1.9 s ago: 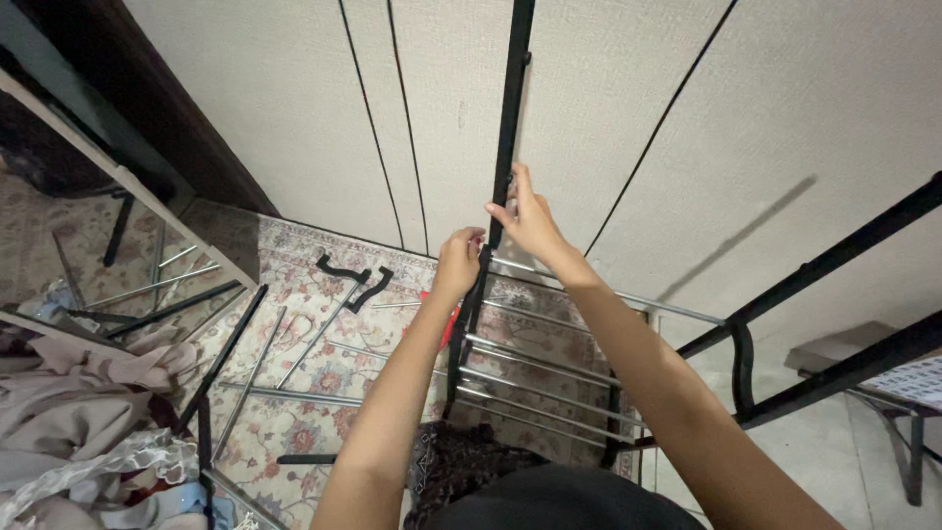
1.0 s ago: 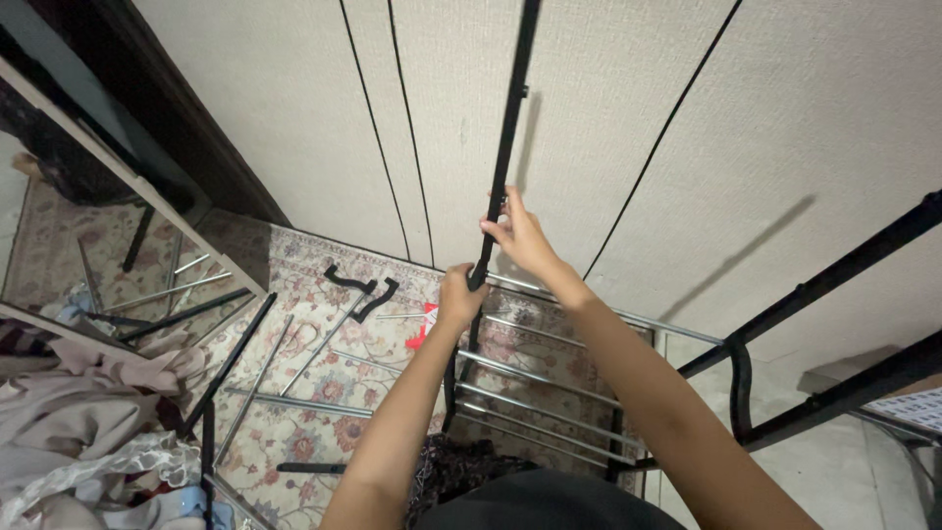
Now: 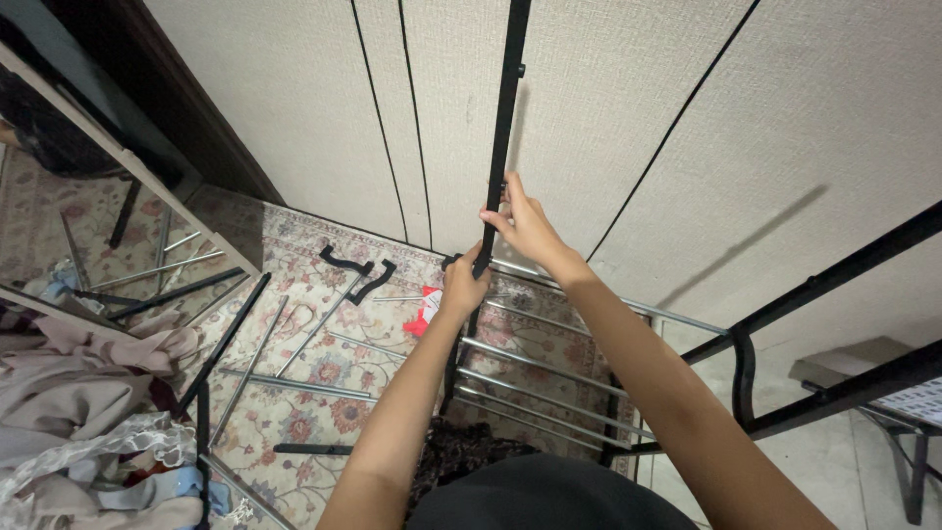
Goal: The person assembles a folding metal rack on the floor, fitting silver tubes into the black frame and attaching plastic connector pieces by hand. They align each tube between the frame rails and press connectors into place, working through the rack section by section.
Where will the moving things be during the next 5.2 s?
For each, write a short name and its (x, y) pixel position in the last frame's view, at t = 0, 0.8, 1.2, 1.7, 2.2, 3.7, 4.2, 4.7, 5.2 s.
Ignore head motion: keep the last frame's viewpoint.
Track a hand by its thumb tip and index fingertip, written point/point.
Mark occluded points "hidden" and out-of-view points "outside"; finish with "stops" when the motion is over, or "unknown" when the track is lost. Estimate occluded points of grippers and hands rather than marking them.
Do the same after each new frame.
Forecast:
black upright pole with pegs: (506, 100) (545, 95) (529, 90) (515, 95) (524, 96) (523, 114) (525, 107) (529, 90) (531, 101)
right hand: (484, 214)/(499, 178) (495, 203)/(515, 171) (488, 201)/(513, 164) (486, 213)/(504, 173) (486, 216)/(498, 189) (488, 218)/(499, 194) (487, 219)/(497, 194) (490, 212)/(497, 189) (491, 215)/(496, 186)

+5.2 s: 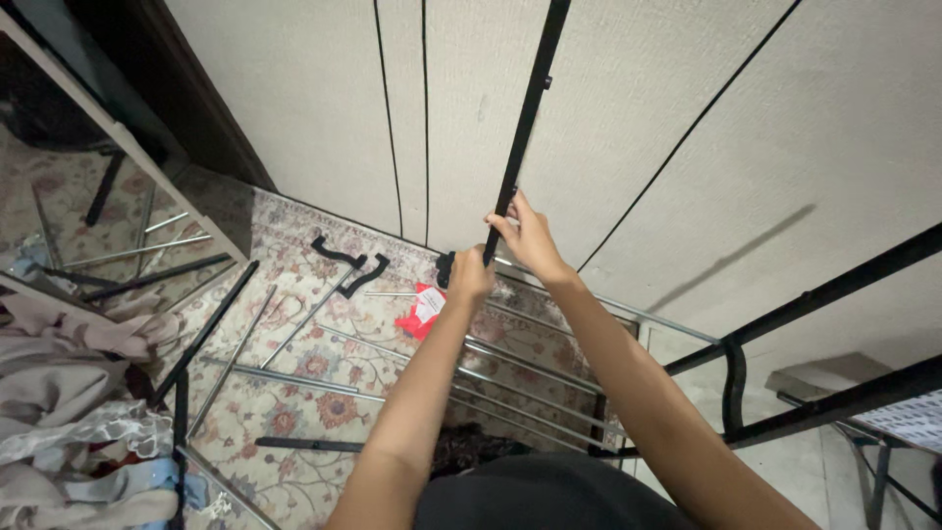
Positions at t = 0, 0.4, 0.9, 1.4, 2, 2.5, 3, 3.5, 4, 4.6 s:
black upright pole with pegs: (533, 103) (527, 101) (533, 104) (538, 100) (536, 93) (534, 350) stops
black upright pole with pegs: (321, 445) (321, 445) (321, 445) (321, 445) (321, 445) (321, 445) (321, 445) (321, 445) (336, 445) (301, 410)
black rack frame with silver rails: (574, 371) (573, 370) (570, 372) (573, 372) (567, 378) (571, 338) stops
left hand: (490, 262)/(489, 252) (487, 260)/(487, 254) (489, 261)/(484, 253) (491, 263)/(489, 254) (493, 261)/(491, 252) (480, 267)/(452, 234) (392, 409)/(364, 392) (377, 457)/(348, 435) (368, 451)/(365, 453) (336, 409)/(332, 413)
right hand: (492, 215)/(499, 186) (487, 216)/(495, 187) (485, 222)/(495, 190) (490, 220)/(498, 190) (486, 244)/(497, 220) (486, 263)/(518, 226) (393, 408)/(387, 369) (390, 446)/(373, 423) (391, 453)/(382, 429) (356, 426)/(346, 407)

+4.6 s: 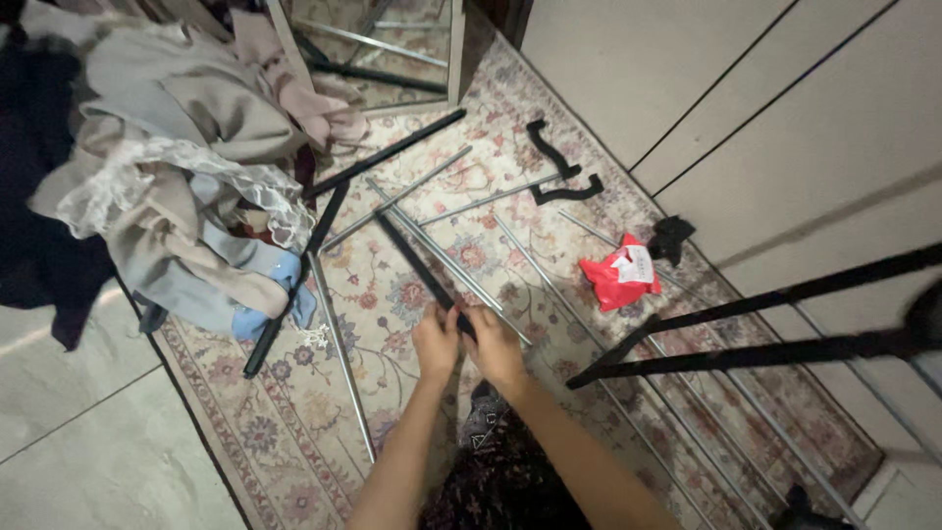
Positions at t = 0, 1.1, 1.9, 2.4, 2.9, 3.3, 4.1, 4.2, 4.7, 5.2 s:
black upright pole with pegs: (433, 286) outside outside outside outside outside outside outside outside outside
black rack frame with silver rails: (780, 383) (780, 383) (818, 404) (824, 405) (823, 402) (831, 408) (830, 408) (833, 411) (833, 411) (843, 417)
left hand: (455, 306)/(447, 306) (787, 134)/(803, 99) (746, 215)/(755, 184) (752, 215)/(759, 178) (768, 212)/(748, 199) (775, 220)/(756, 210) (771, 220)/(757, 207) (778, 225)/(766, 211) (773, 224)/(764, 209) (782, 228)/(767, 210)
right hand: (465, 335)/(467, 310) (837, 160)/(928, 125) (852, 140)/outside (830, 135)/(900, 100) (810, 141)/(880, 92) (833, 148)/(885, 109) (836, 155)/(872, 144) (846, 156)/(937, 108) (850, 158)/(916, 129) (844, 163)/(903, 129)

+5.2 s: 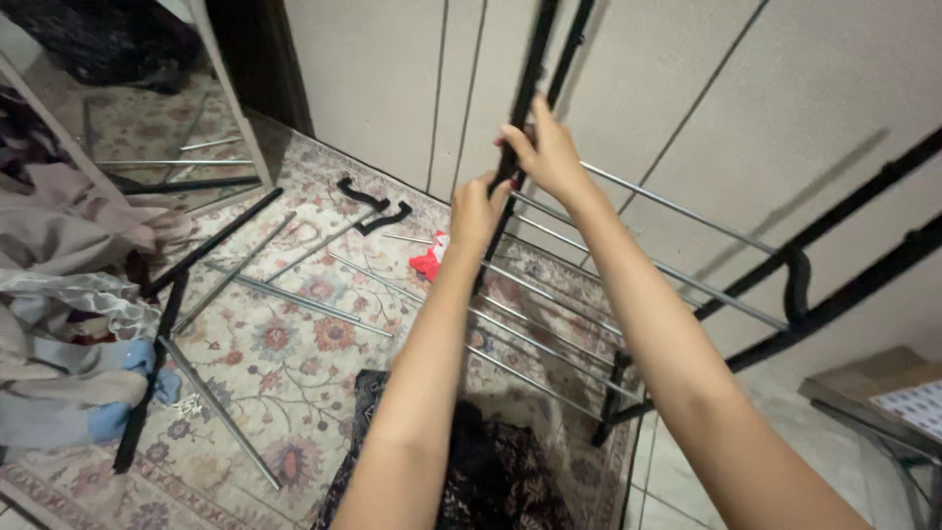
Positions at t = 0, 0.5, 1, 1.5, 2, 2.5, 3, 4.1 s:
black upright pole with pegs: (533, 62) (553, 41) (551, 46) (537, 56) (546, 44) (541, 66) (559, 66) (558, 70)
left hand: (508, 181)/(498, 175) outside/(566, 36) (544, 21)/(547, 78) (459, 103)/(482, 104) (474, 144)/(511, 168) (474, 160)/(510, 168) (478, 163)/(511, 172) (488, 157)/(519, 168)
right hand: (507, 129)/(525, 102) (509, 138)/(531, 93) (513, 156)/(524, 108) (501, 146)/(526, 99) (512, 56)/(519, 106) (504, 75)/(508, 110) (521, 68)/(520, 115) (521, 72)/(524, 113)

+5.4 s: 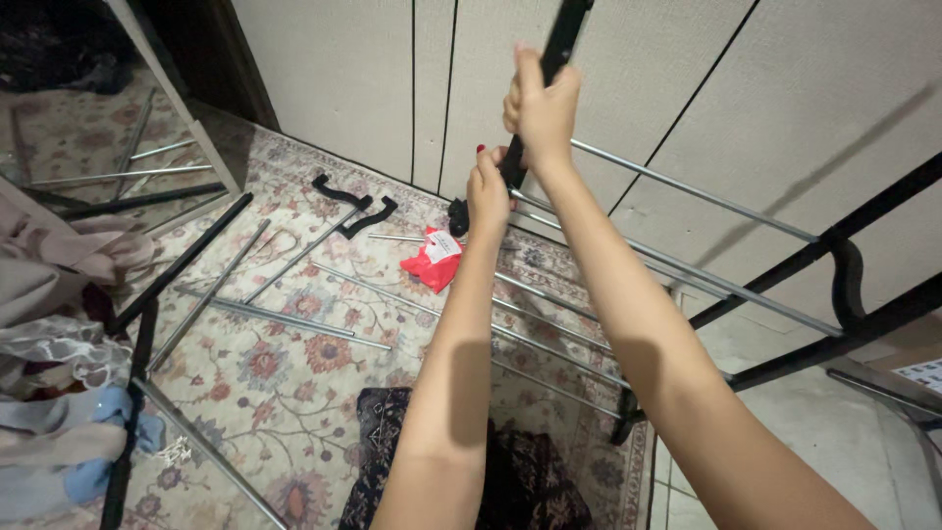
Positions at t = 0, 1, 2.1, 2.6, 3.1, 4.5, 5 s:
black upright pole with pegs: (556, 52) (545, 39) (541, 45) (538, 55) (546, 91) hidden outside
silver metal tube: (212, 455) (212, 455) (212, 455) (212, 455) (212, 455) (251, 384) (407, 254)
black rack frame with silver rails: (633, 286) (629, 284) (632, 285) (635, 292) (662, 310) stops
left hand: (481, 149)/(517, 155) (479, 144)/(512, 151) (472, 137)/(506, 141) (475, 137)/(510, 140) (401, 251)/(401, 233) (371, 427)/(363, 418) (431, 223)/(429, 226)
right hand: (525, 47)/(531, 86) (511, 49)/(511, 80) (506, 49)/(506, 77) (504, 58)/(508, 81) (521, 129)/(551, 110) (264, 384)/(269, 385) (449, 231)/(473, 239)

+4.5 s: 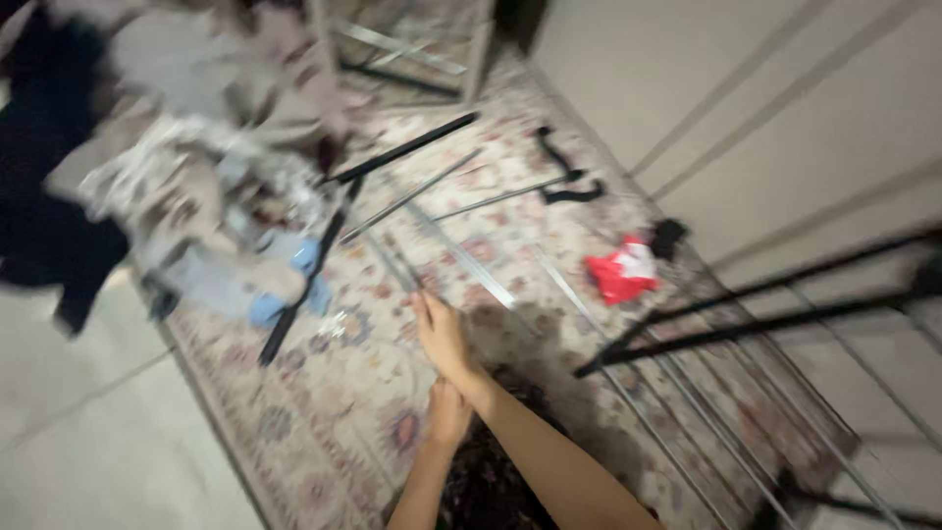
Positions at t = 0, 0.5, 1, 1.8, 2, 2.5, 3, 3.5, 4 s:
silver metal tube: (418, 297) (887, 382) outside outside outside outside outside outside outside
left hand: (469, 379)/(464, 365) (668, 240)/(658, 240) (887, 82)/(890, 36) (863, 87)/(864, 78) (867, 88)/(861, 84) (867, 90)/(860, 83) (867, 93)/(868, 82) outside outside
right hand: (415, 297)/(415, 298) (733, 279)/(742, 297) outside outside outside outside outside outside outside

